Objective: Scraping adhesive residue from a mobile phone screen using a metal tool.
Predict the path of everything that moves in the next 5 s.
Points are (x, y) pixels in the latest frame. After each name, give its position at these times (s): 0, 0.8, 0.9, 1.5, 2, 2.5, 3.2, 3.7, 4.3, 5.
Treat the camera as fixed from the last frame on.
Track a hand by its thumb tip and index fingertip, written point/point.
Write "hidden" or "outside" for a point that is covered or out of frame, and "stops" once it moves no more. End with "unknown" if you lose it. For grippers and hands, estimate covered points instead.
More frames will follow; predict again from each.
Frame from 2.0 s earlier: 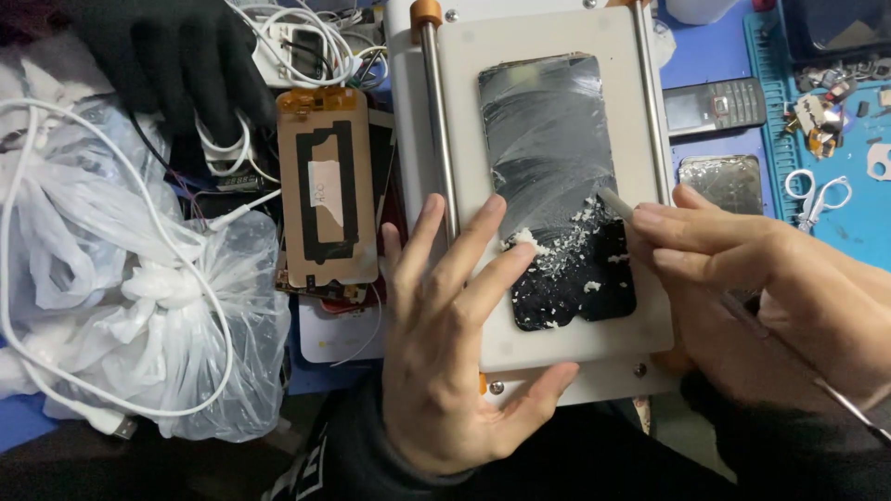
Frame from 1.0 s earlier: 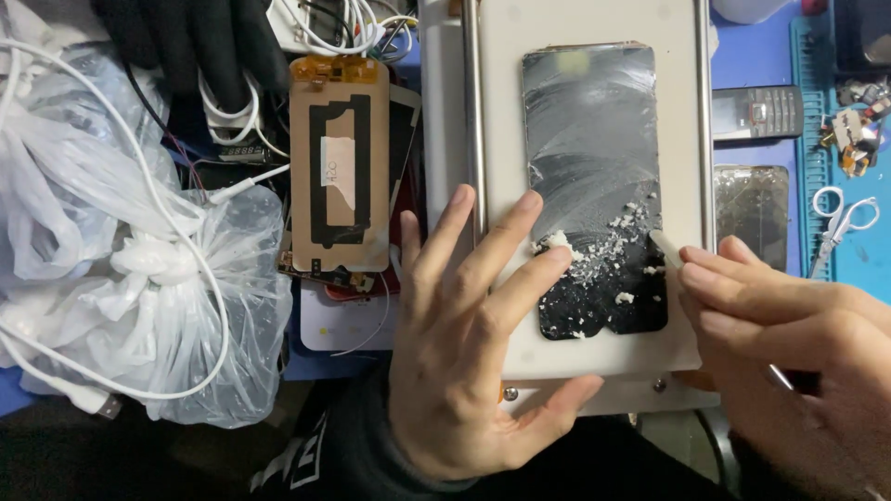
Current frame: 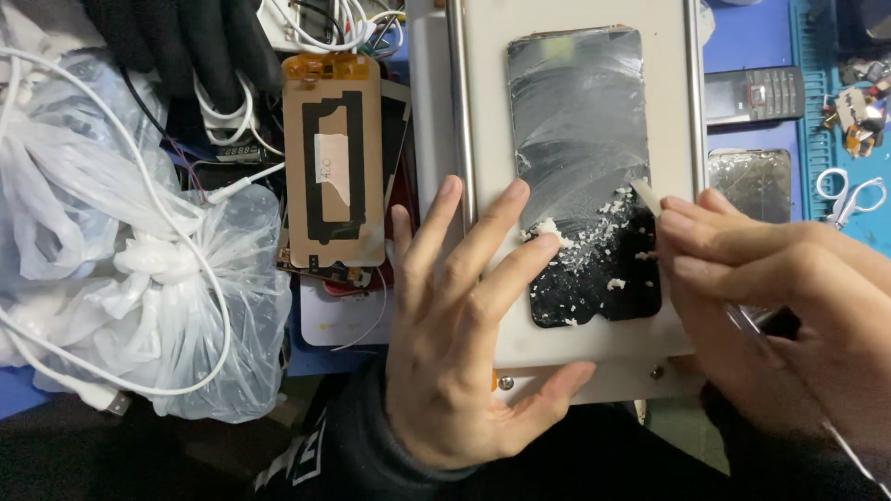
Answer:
metal scraping tool: (743, 320) (757, 343) (764, 367) (758, 347) (761, 352) (760, 353) (756, 358) (816, 379) (763, 337) (764, 337)
right hand: (677, 261)/(708, 273) (693, 280)/(719, 300) (692, 285)/(714, 302) (685, 268)/(714, 289) (684, 279)/(717, 297) (685, 288)/(717, 299) (684, 289)/(710, 307) (708, 286)/(704, 284) (688, 259)/(722, 279) (687, 264)/(723, 289)

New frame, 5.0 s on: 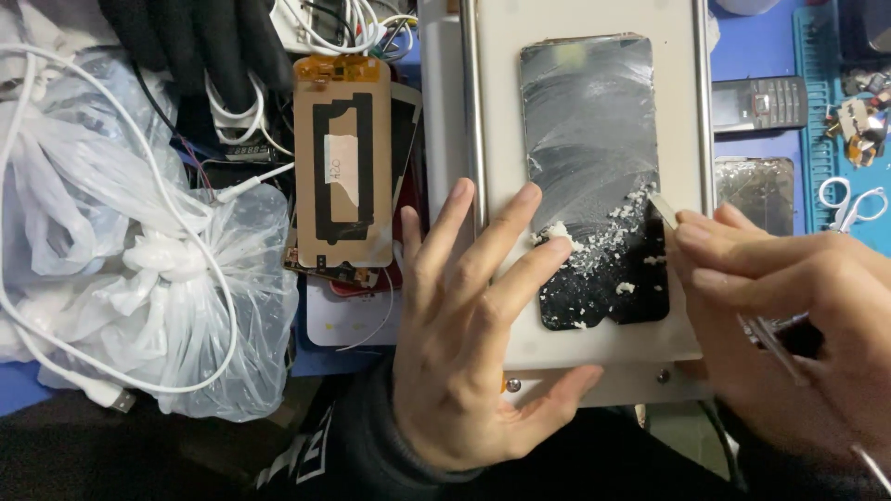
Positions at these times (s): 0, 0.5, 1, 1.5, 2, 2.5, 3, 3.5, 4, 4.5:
metal scraping tool: (764, 335) (762, 342) (767, 346) (769, 344) (768, 353) (764, 347) (766, 351) (771, 353) (780, 350) (764, 314)
right hand: (688, 264)/(724, 288) (687, 278)/(720, 300) (696, 277)/(728, 290) (693, 269)/(705, 273) (698, 280)/(727, 299) (693, 265)/(699, 271) (689, 265)/(690, 270) (698, 286)/(679, 282) (691, 271)/(676, 279) (693, 258)/(665, 249)

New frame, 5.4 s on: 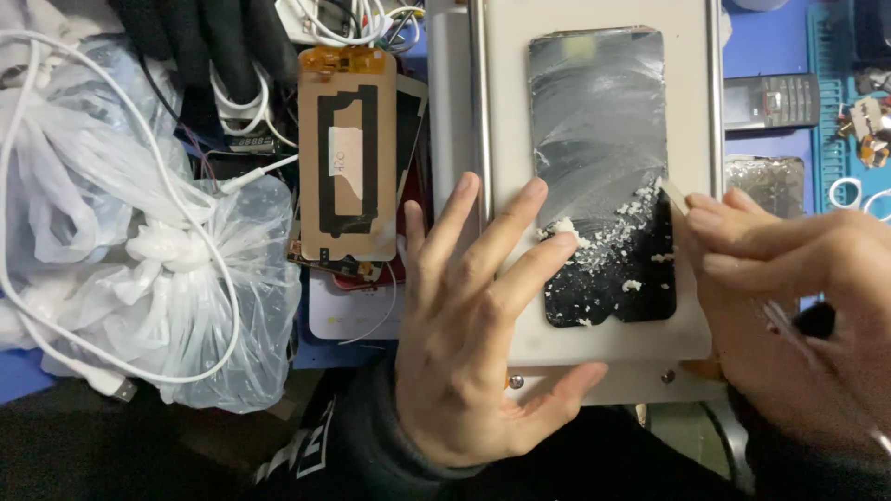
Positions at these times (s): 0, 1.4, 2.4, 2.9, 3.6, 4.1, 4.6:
metal scraping tool: (781, 320) (772, 315) (784, 323) (799, 341) (785, 313) (776, 310) (773, 299)
right hand: (709, 248)/(703, 247) (680, 228)/(695, 246) (686, 251)/(691, 264) (697, 242)/(690, 239) (709, 231)/(718, 246) (685, 216)/(716, 234) (697, 217)/(705, 224)

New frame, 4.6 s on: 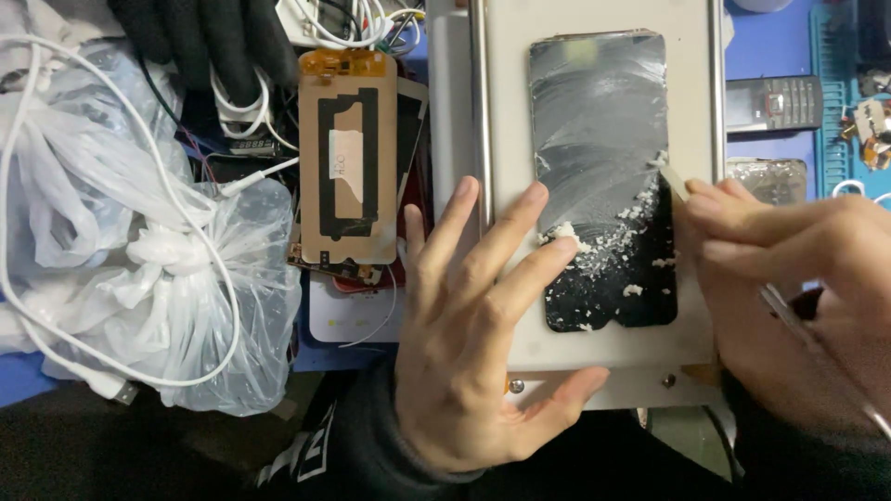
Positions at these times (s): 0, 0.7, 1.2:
metal scraping tool: (780, 306) (787, 341) (786, 316)
right hand: (704, 222)/(712, 229) (712, 276)/(697, 260) (712, 229)/(715, 244)

